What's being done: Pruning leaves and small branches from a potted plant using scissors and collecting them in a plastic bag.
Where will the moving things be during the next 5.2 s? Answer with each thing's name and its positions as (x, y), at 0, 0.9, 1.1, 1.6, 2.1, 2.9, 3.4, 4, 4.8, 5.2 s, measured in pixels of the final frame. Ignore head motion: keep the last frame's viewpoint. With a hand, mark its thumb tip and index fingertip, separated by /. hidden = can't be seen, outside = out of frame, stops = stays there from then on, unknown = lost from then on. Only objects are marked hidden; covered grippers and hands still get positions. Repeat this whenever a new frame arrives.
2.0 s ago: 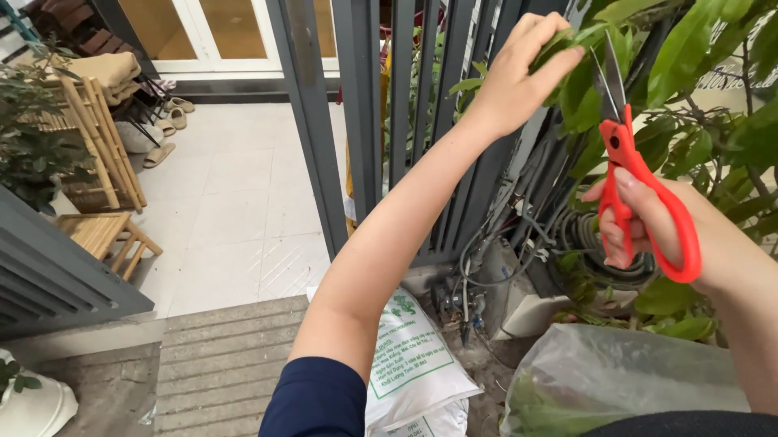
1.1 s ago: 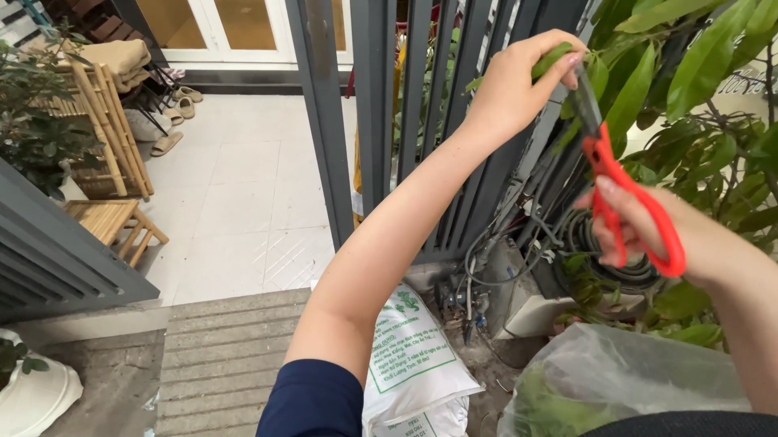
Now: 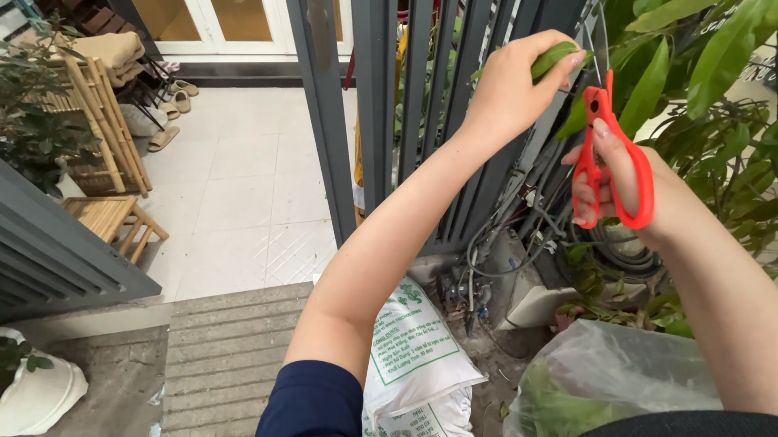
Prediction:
red-handled scissors: (602, 124) (746, 124) (700, 124) (645, 107) (629, 98) (567, 160) (559, 164) (537, 171) (544, 175) (543, 178)
handful of green leaves: (553, 58) (620, 46) (581, 48) (557, 49) (554, 55) (440, 123) (496, 85) (484, 114) stops
thin twig with leafy tip: (503, 71) (503, 71) (503, 71) (503, 71) (503, 71) (503, 71) (515, 68) (505, 98) (503, 108) (504, 101)
left hand: (578, 54)/(580, 61) (646, 37)/(661, 42) (601, 40)/(621, 42) (576, 35)/(586, 52) (568, 43)/(580, 57) (459, 87)/(449, 124) (518, 78)/(502, 79) (496, 109)/(491, 112) (489, 116)/(492, 113) (487, 113)/(489, 110)
right hand: (591, 120)/(567, 166) (727, 134)/(686, 156) (700, 164)/(675, 149) (650, 126)/(673, 179) (634, 130)/(608, 137) (559, 170)/(542, 180) (553, 175)/(536, 182) (550, 174)/(516, 193) (559, 175)/(523, 198) (578, 185)/(525, 209)

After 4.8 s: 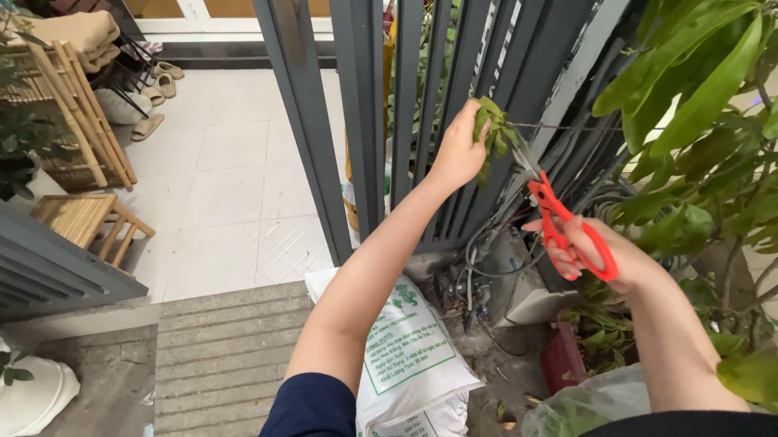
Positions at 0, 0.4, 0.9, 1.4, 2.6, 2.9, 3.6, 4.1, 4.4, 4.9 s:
red-handled scissors: (548, 204) (547, 213) (547, 189) (541, 183) (587, 187) (585, 189) (545, 175) (549, 173) (553, 174) (554, 188)
handful of green leaves: (481, 124) (480, 121) (484, 120) (482, 121) (502, 89) (498, 81) (479, 110) (479, 112) (463, 104) (493, 111)
thin twig with leafy tip: (501, 120) (502, 111) (504, 109) (504, 109) (520, 63) (521, 66) (509, 94) (509, 95) (512, 96) (512, 110)
left hand: (485, 125)/(489, 122) (483, 121)/(484, 118) (486, 122)/(493, 118) (491, 120)/(490, 120) (531, 86)/(510, 87) (510, 79)/(505, 76) (488, 105)/(491, 120) (484, 111)/(487, 122) (471, 94)/(476, 104) (524, 96)/(487, 89)
right hand: (567, 209)/(522, 226) (591, 230)/(524, 247) (581, 192)/(528, 223) (569, 191)/(540, 225) (598, 203)/(560, 218) (603, 203)/(557, 217) (552, 192)/(526, 201) (553, 199)/(536, 197) (558, 204)/(542, 204) (559, 219)/(544, 217)

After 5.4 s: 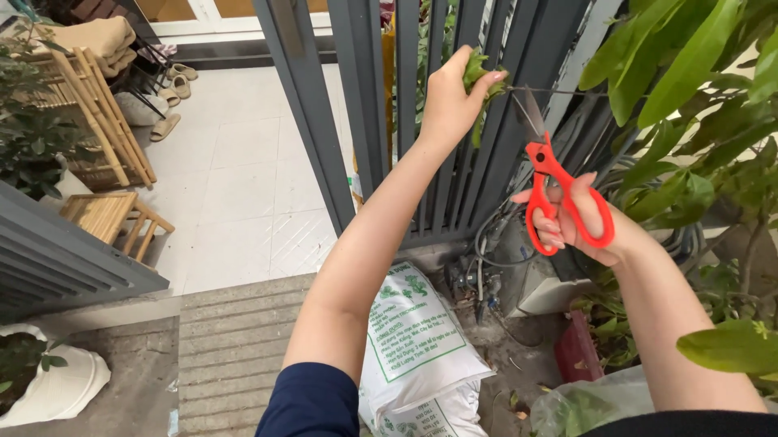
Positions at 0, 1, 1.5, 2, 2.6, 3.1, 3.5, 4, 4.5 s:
red-handled scissors: (545, 164) (533, 159) (599, 160) (559, 165) (525, 159) stops
handful of green leaves: (477, 83) (459, 75) (459, 63) (485, 64) (477, 91) (479, 96) stops
thin twig with leafy tip: (501, 85) (512, 38) (512, 38) (509, 58) (494, 83) (496, 86) (501, 82) (500, 84) (502, 90)
left hand: (500, 70)/(472, 80) (479, 72)/(465, 60) (484, 61)/(477, 36) (495, 65)/(490, 66) (474, 90)/(479, 90) (486, 89)/(480, 96) (492, 84)/(487, 96) (492, 82)/(485, 88) (490, 85)/(481, 68)
right hand: (586, 166)/(514, 201) (548, 174)/(512, 193) (618, 180)/(567, 202) (566, 183)/(535, 205) (553, 165)/(501, 193) (559, 164)/(504, 198) (557, 161)/(505, 190) (537, 171)/(509, 189) (531, 178)/(513, 198)

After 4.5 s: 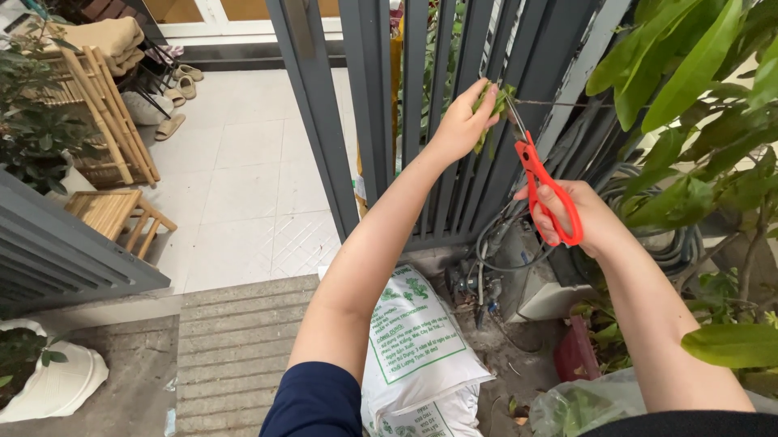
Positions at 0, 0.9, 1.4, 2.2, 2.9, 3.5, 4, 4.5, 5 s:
red-handled scissors: (534, 165) (543, 173) (535, 171) (536, 163) (530, 166) (574, 173) (558, 175) (535, 172) (533, 172)
handful of green leaves: (484, 104) (468, 105) (468, 111) (472, 114) (473, 116) (488, 76) (484, 90) (473, 115) (473, 118)
thin twig with leafy tip: (508, 96) (505, 93) (503, 95) (509, 86) (515, 64) (515, 64) (515, 70) (511, 93) (522, 46)
left hand: (496, 91)/(487, 75) (484, 90)/(472, 97) (483, 89)/(469, 103) (486, 94)/(473, 107) (483, 97)/(474, 107) (511, 79)/(492, 53) (494, 92)/(481, 101) (481, 111)/(494, 113) (479, 115)/(496, 113)
right hand: (535, 182)/(517, 201) (562, 184)/(521, 208) (560, 175)/(511, 205) (577, 166)/(506, 198) (538, 178)/(516, 201) (589, 191)/(552, 214) (560, 197)/(542, 210) (534, 192)/(525, 205) (533, 198)/(528, 206)

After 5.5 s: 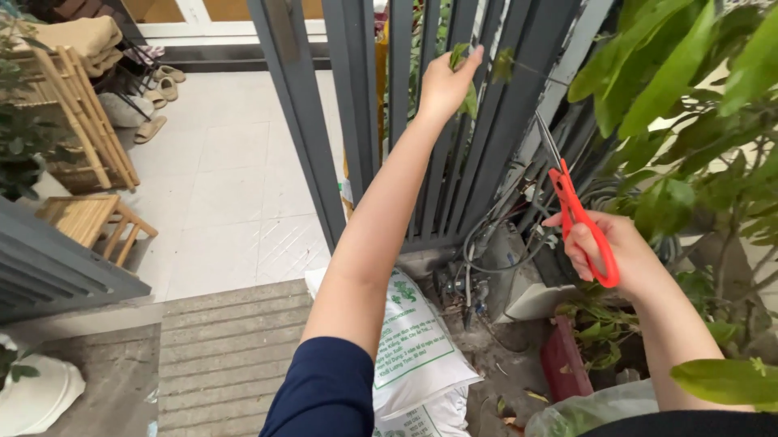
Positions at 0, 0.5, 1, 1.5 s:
red-handled scissors: (568, 197) (573, 194) (535, 153) (523, 140)
handful of green leaves: (462, 67) (491, 40) (465, 46) (464, 70)
thin twig with leafy tip: (503, 63) (503, 63) (527, 32) (519, 41)
left hand: (480, 54)/(459, 54) (519, 31)/(488, 43) (505, 41)/(471, 43) (504, 55)/(459, 77)
right hand: (569, 219)/(552, 237) (575, 219)/(551, 225) (567, 169)/(500, 186) (561, 150)/(486, 177)

